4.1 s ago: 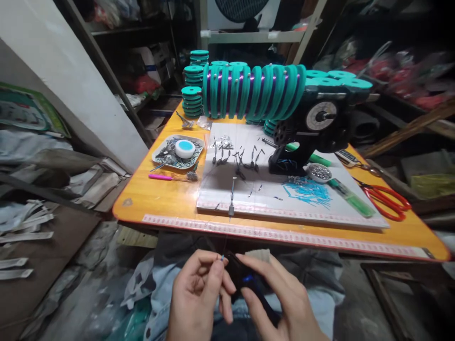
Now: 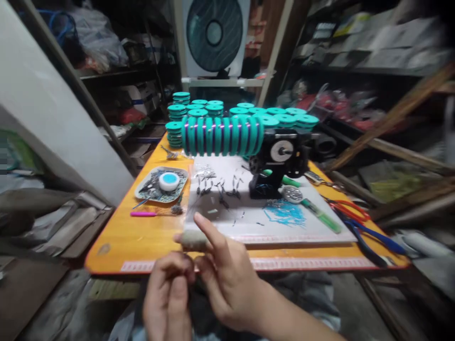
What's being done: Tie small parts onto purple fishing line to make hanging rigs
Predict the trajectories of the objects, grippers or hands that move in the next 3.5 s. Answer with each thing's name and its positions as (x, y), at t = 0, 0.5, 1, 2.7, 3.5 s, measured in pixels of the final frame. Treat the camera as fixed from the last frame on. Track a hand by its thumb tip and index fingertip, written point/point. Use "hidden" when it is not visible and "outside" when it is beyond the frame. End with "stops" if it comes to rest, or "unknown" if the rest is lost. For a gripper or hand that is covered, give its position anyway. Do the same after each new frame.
red-handled scissors: (346, 207) (353, 208) (332, 222) hidden (337, 197)
purple fishing line rig with sinker: (205, 237) (203, 238) (202, 239) (207, 236) (206, 208)
right hand: (198, 259)/(191, 217) (349, 203)/(342, 200) (322, 225)/(324, 199) unknown

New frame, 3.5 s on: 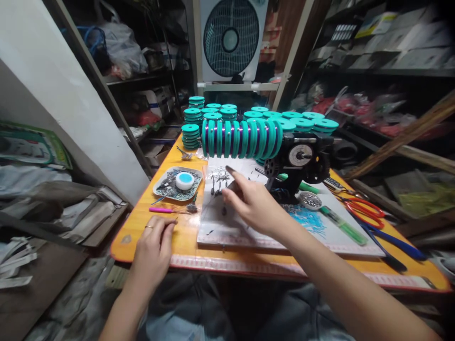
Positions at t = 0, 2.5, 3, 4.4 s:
thin dark strand: (171, 223) (178, 231) stops
purple fishing line rig with sinker: (224, 208) hidden hidden (240, 216)
small blue tube sleeve: hidden (289, 222) (288, 241) hidden
right hand: (225, 190)/(221, 172) (293, 233)/(285, 226) (300, 246)/(292, 243) (302, 261)/(297, 261)

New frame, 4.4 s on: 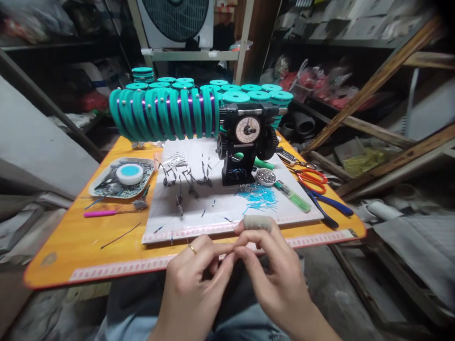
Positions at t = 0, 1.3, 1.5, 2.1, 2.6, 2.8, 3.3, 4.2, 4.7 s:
purple fishing line rig with sinker: (181, 209) (168, 231) (165, 232) (169, 231) (169, 232) stops
small blue tube sleeve: hidden (214, 279) (211, 281) (212, 269) (211, 270) (211, 270) (209, 270) stops
left hand: (227, 251)/(238, 250) (203, 286)/(204, 291) (203, 286)/(207, 288) (195, 290)/(200, 298) (195, 290)/(198, 298) (194, 289)/(199, 298) (194, 289)/(199, 295) (191, 287)/(195, 296) (191, 291)/(196, 298)
right hand: (242, 245)/(236, 247) (217, 273)/(218, 269) (212, 277)/(216, 266) (204, 278)/(211, 256) (202, 279)/(211, 259) (202, 280)/(213, 257) (199, 279)/(208, 255) stops

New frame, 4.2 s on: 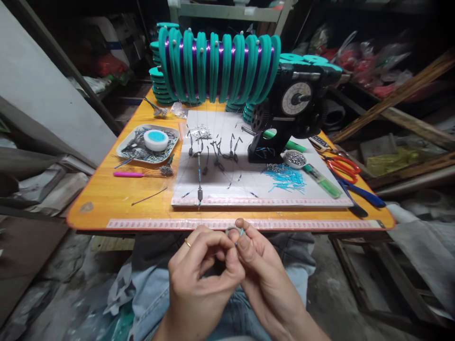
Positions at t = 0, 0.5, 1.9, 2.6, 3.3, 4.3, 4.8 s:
purple fishing line rig with sinker: (200, 194) (200, 195) (201, 192) (203, 192) (205, 177) (199, 178) (198, 182)
small blue tube sleeve: (242, 232) (242, 233) (243, 239) (234, 245) (226, 230) (223, 229) (229, 238)
tiny metal swivel: hidden hidden hidden hidden hidden (283, 193) (240, 232)
left hand: (224, 245)/(232, 252) (224, 249)/(233, 254) (227, 254)/(234, 255) (225, 251)/(234, 256) (216, 234)/(221, 234) (215, 236)/(220, 237) (216, 243)/(222, 245)
right hand: (237, 237)/(237, 223) (238, 239)/(238, 223) (240, 236)/(250, 216) (236, 249)/(242, 240) (306, 158)/(294, 156) (285, 190)/(284, 194) (240, 230)/(239, 231)

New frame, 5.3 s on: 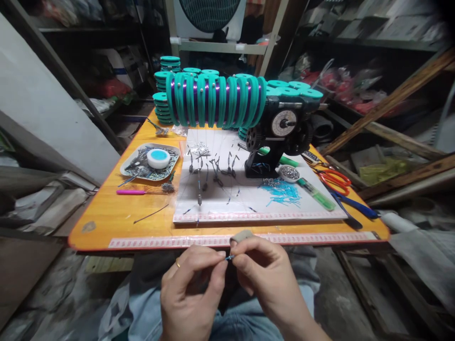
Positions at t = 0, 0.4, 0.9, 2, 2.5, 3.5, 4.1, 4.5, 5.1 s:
purple fishing line rig with sinker: (200, 200) (199, 199) (188, 196) (197, 182) (198, 183) (208, 198) (198, 201) (202, 202) (194, 200)
small blue tube sleeve: (227, 259) (232, 256) (223, 222) hidden hidden hidden (213, 252) hidden hidden
left hand: (220, 262)/(226, 264) (222, 262)/(226, 262) (210, 225)/(219, 224) (220, 221)/(223, 217) (214, 221)/(218, 218) (207, 238)/(218, 237) (208, 249)/(196, 237) (202, 256)/(198, 248) (196, 250)/(184, 246)
right hand: (232, 256)/(231, 257) (236, 256)/(238, 250) (257, 219)/(253, 218) (271, 232)/(264, 213) (270, 235)/(264, 214) (233, 243)/(228, 240) (222, 256)/(216, 257) (215, 247)/(210, 250) (206, 250)/(204, 252)

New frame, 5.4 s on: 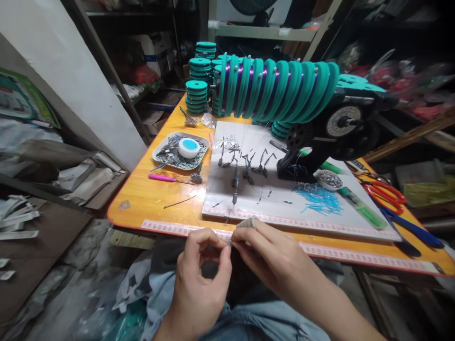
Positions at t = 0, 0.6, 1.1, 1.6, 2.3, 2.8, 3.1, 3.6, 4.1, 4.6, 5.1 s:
purple fishing line rig with sinker: (235, 198) (227, 201) (230, 204) (231, 200) (246, 202) (246, 205) (278, 197) (264, 175) (247, 198) (255, 204) (257, 201)
small blue tube sleeve: hidden hidden hidden (233, 248) (254, 242) (272, 242) (283, 243) hidden hidden hidden (277, 243)
left hand: (224, 252)/(219, 244) (223, 248)/(218, 237) (237, 254)/(234, 262) (242, 252)/(231, 260) (261, 248)/(251, 249) (283, 251)/(279, 259) (290, 245)/(276, 258) (249, 235)/(261, 236) (273, 237)/(267, 244) (268, 251)/(288, 253) (280, 245)/(276, 256)
right hand: (240, 245)/(232, 246) (235, 246)/(223, 249) (250, 252)/(234, 246) unknown

